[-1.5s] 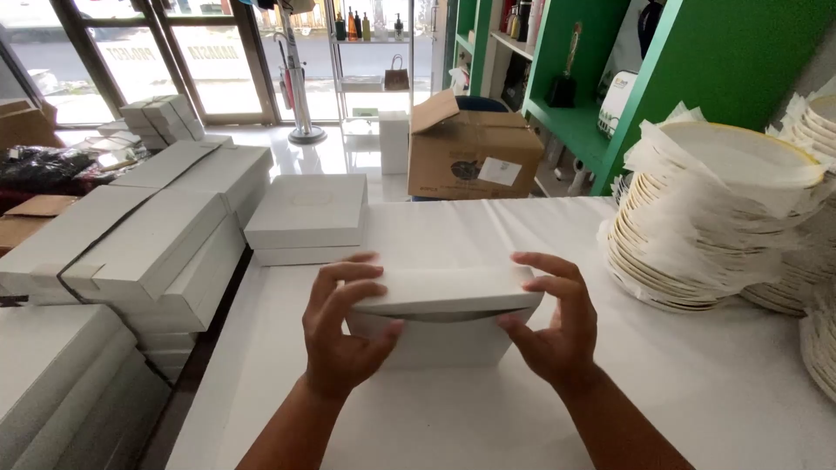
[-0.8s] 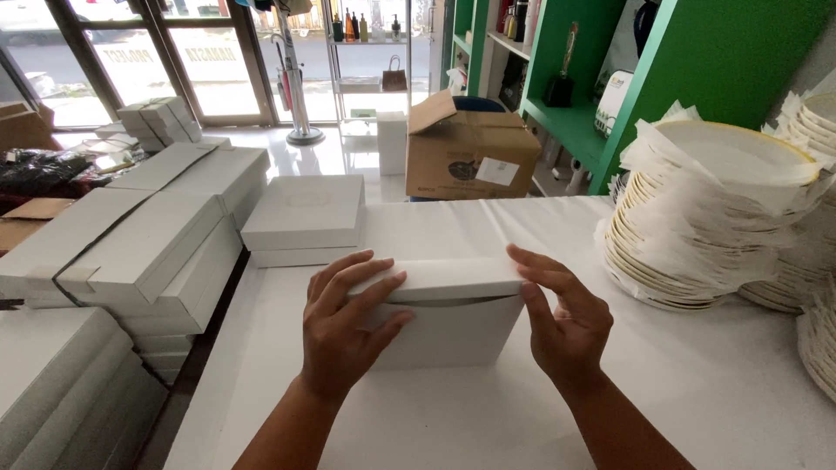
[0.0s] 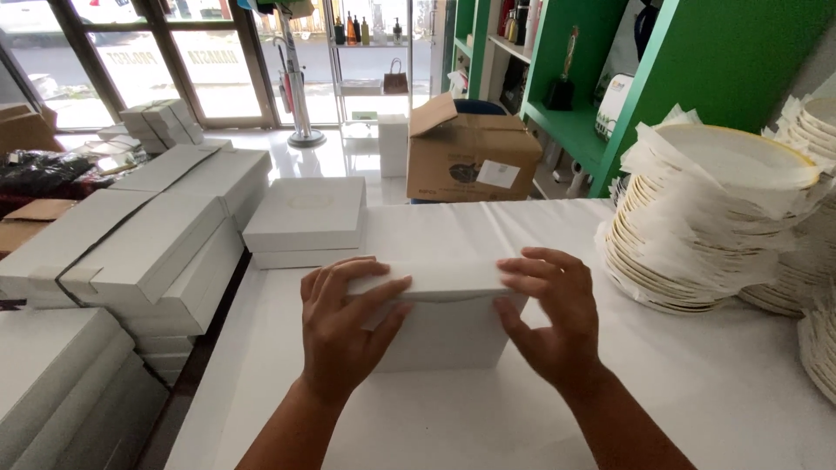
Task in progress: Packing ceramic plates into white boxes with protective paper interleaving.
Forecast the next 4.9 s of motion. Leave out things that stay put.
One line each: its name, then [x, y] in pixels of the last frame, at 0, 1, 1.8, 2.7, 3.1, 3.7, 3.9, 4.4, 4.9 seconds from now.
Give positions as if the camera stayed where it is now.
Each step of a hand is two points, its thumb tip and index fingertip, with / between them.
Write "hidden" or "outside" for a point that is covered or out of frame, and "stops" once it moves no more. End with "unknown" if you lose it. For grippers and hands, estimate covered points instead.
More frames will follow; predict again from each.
white box with gold emblem: [439, 311] [434, 305] [437, 310] [436, 336] [442, 424] [356, 202] [320, 191] [297, 198] [304, 195]
left hand: [407, 297]/[405, 283] [396, 292]/[390, 291] [387, 291]/[383, 288] [404, 362]/[378, 307] outside [206, 246]/[217, 238] [205, 228]/[222, 235] [242, 214]/[238, 215] [252, 219]/[250, 214]
right hand: [499, 296]/[505, 284] [402, 296]/[395, 292] [510, 295]/[507, 281] [514, 374]/[524, 321] [528, 424]/[506, 437] [399, 197]/[406, 199] [359, 179]/[367, 185] [345, 181]/[356, 188] [336, 227]/[352, 188]

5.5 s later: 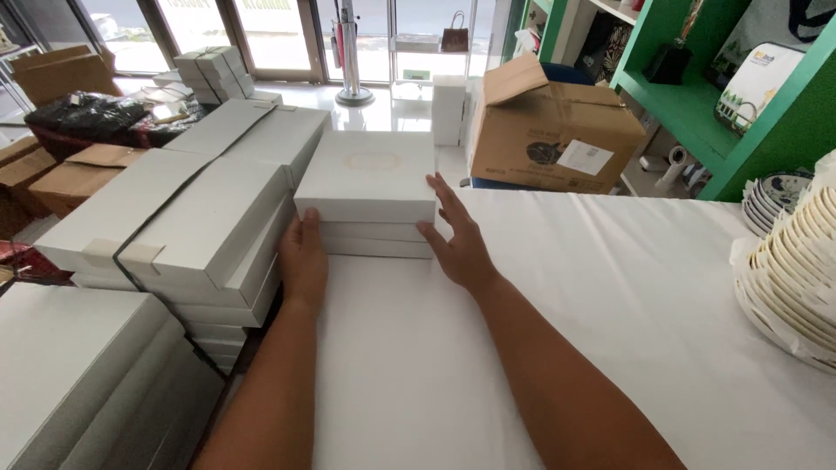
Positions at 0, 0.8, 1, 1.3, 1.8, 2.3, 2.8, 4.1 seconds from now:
left hand: [310, 206]/[320, 201] [303, 214]/[317, 210] [304, 211]/[291, 196] [322, 232]/[327, 239] [513, 308]/[468, 256] [510, 325]/[487, 281] [513, 326]/[491, 284] [514, 323]/[507, 295]
right hand: [418, 220]/[428, 179] [410, 230]/[427, 179] [404, 235]/[448, 174] [454, 278]/[482, 200] outside outside outside outside

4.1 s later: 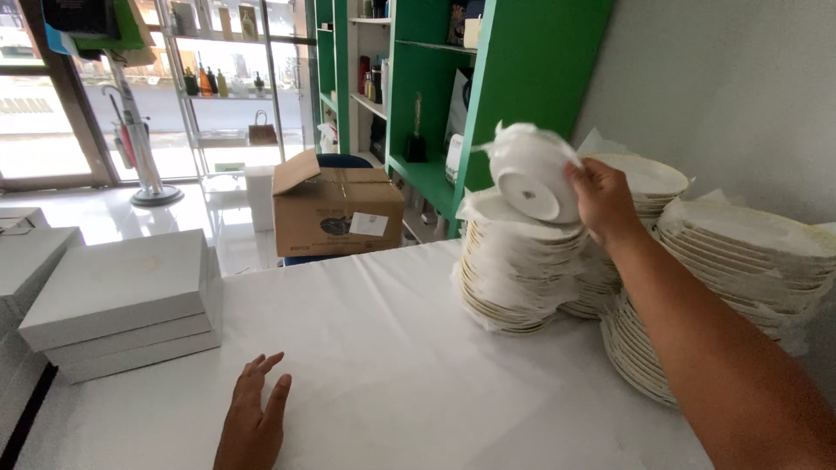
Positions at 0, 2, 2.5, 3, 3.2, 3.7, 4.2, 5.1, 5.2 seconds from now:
yellow-rimmed white plate: [536, 175] outside outside outside outside outside outside [471, 375] [494, 376]
yellow-rimmed white plate: [533, 180] outside hidden hidden hidden outside outside outside outside
white tissue paper sheet: [520, 141] outside outside hidden hidden hidden hidden hidden hidden
left hand: [282, 376]/[283, 354] [280, 432]/[267, 464] unknown
right hand: [569, 165]/[558, 173] [517, 426]/[528, 448] outside outside outside [354, 438]/[371, 408] [368, 404]/[381, 406] [501, 350]/[488, 354] [525, 352]/[512, 352]

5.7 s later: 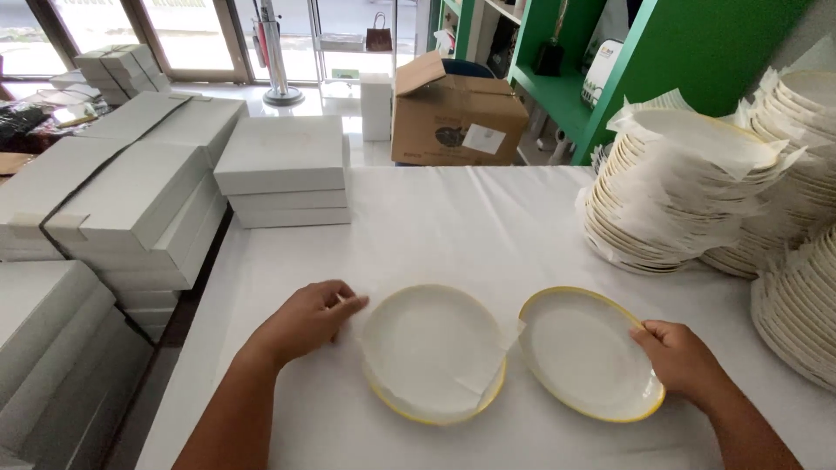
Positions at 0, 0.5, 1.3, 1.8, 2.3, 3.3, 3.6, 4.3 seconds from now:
yellow-rimmed white plate: [592, 354] [592, 353] [592, 353] [592, 353] [592, 353] [595, 358] [606, 329] [497, 318]
ribbed translucent paper sheet: [436, 350] [432, 340] [433, 360] [427, 358] [436, 354] [437, 358] [437, 359] [411, 365]
left hand: [364, 301]/[353, 321] [351, 306]/[353, 301] [363, 307]/[369, 295] [367, 298]/[363, 271] [410, 408]/[402, 296] [380, 303]/[357, 278] [377, 330]/[352, 354] [384, 368]/[342, 384]
right hand: [632, 329]/[635, 352] [502, 301]/[508, 300] [487, 425]/[498, 424] [475, 401]/[484, 361] [460, 330]/[465, 289] [648, 338]/[650, 355] [672, 337]/[657, 340] [567, 312]/[549, 317]

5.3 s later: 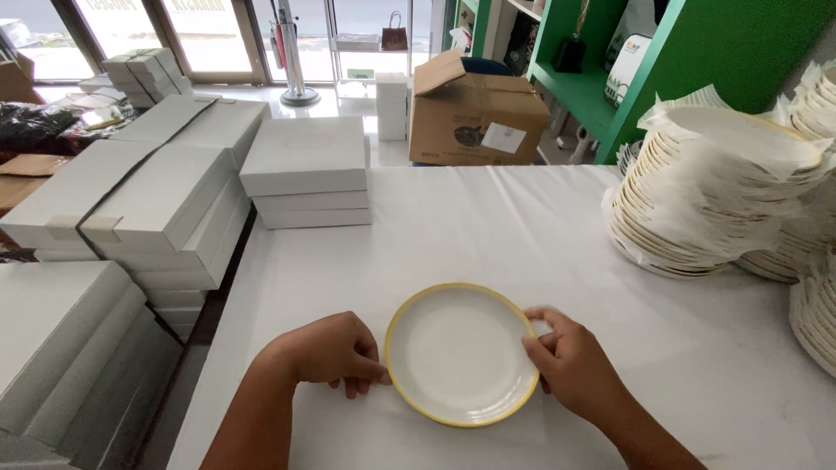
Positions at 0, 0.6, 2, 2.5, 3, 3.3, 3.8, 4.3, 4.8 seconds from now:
yellow-rimmed white plate: [461, 354] [463, 355] [505, 342] stops
white box with gold emblem: [50, 333] [50, 333] [50, 333] [74, 326] [126, 269] [394, 229] [419, 191] [443, 238] [428, 247]
left hand: [386, 383]/[361, 388] [399, 355]/[383, 374] [76, 367]/[4, 322] outside outside [331, 242]/[284, 180] [454, 285]/[381, 204] [411, 257]/[396, 219] [400, 251]/[377, 231]

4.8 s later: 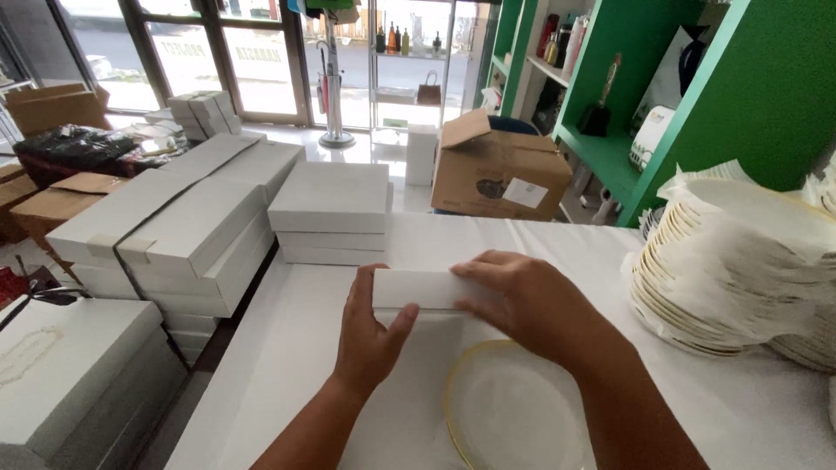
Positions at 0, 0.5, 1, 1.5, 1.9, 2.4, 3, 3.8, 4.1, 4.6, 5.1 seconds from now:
white box with gold emblem: [444, 298] [452, 308] [458, 315] [469, 326] [437, 267] [465, 272] [460, 270] [479, 278] [476, 271] [485, 318] [477, 294]
left hand: [414, 303]/[394, 279] [424, 323]/[404, 281] [426, 321]/[412, 286] [427, 306]/[426, 288] [375, 272]/[393, 282] [420, 305]/[431, 299] [377, 277]/[382, 317] [414, 289]/[428, 274] [410, 300]/[446, 303] [429, 313]/[397, 347] [411, 294]/[424, 318]
right hand: [456, 306]/[451, 273] [457, 327]/[450, 288] [458, 303]/[446, 310] [477, 307]/[457, 289] [465, 281]/[523, 188] [535, 252]/[549, 226] [546, 229]/[546, 240] [399, 331]/[433, 313] [429, 336]/[432, 342] [406, 367]/[411, 361] [433, 387]/[448, 370]

